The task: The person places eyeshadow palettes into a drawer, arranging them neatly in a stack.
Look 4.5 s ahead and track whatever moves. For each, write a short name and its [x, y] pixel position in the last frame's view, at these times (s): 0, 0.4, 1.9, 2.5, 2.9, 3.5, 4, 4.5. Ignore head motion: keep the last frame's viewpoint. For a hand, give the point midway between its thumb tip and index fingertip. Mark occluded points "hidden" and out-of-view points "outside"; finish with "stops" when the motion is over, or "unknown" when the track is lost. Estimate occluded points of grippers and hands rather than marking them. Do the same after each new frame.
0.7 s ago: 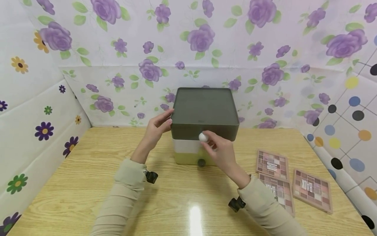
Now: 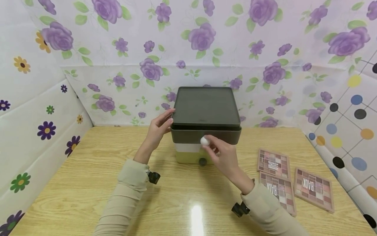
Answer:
dark green drawer with white knob: [206, 135] [207, 138] [211, 148] [212, 151] [213, 154] [212, 157] stops
right hand: [202, 142] [203, 146] [208, 166] [210, 175] [211, 181] [211, 188] [217, 192] [243, 197]

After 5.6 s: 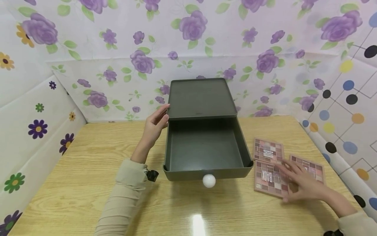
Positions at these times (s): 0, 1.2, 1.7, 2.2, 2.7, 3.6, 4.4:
pink eyeshadow palette: [271, 179] [270, 183] [278, 177] [287, 159] [285, 148] [255, 139] [223, 141]
right hand: [273, 179] [274, 186] [283, 180] [294, 164] [292, 153] [264, 146] [231, 144]

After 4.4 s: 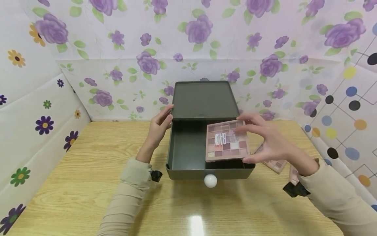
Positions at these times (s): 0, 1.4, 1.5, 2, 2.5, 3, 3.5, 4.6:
pink eyeshadow palette: [227, 141] [191, 152] stops
right hand: [234, 145] [202, 156] [202, 157] [216, 146] [240, 144] [256, 139] [265, 137] [273, 146]

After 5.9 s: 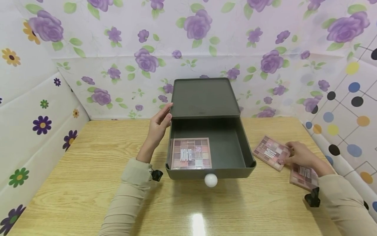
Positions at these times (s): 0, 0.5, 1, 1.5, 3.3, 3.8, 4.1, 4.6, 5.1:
pink eyeshadow palette: [272, 153] [272, 150] [274, 148] [275, 147] hidden hidden [266, 125] [254, 126] [233, 129]
right hand: [277, 153] [277, 149] [281, 142] [284, 137] unknown

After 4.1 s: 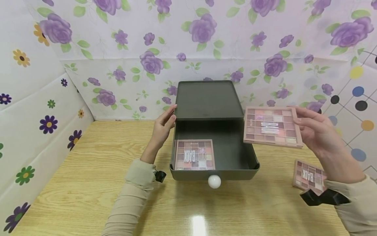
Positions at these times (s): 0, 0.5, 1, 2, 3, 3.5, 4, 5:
pink eyeshadow palette: [272, 127] [260, 127] [239, 131] [207, 142] [196, 153] stops
right hand: [287, 113] [274, 113] [253, 116] [220, 128] [211, 142] [220, 138] [246, 136] [278, 141]

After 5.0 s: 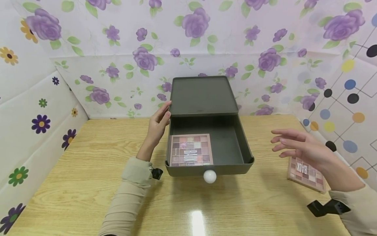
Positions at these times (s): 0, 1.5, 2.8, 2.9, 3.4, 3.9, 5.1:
pink eyeshadow palette: [307, 173] [307, 173] [305, 173] [305, 173] [304, 171] [301, 169] [301, 156]
right hand: [271, 136] [299, 163] [306, 171] [306, 171] [307, 169] [306, 161] [314, 148]

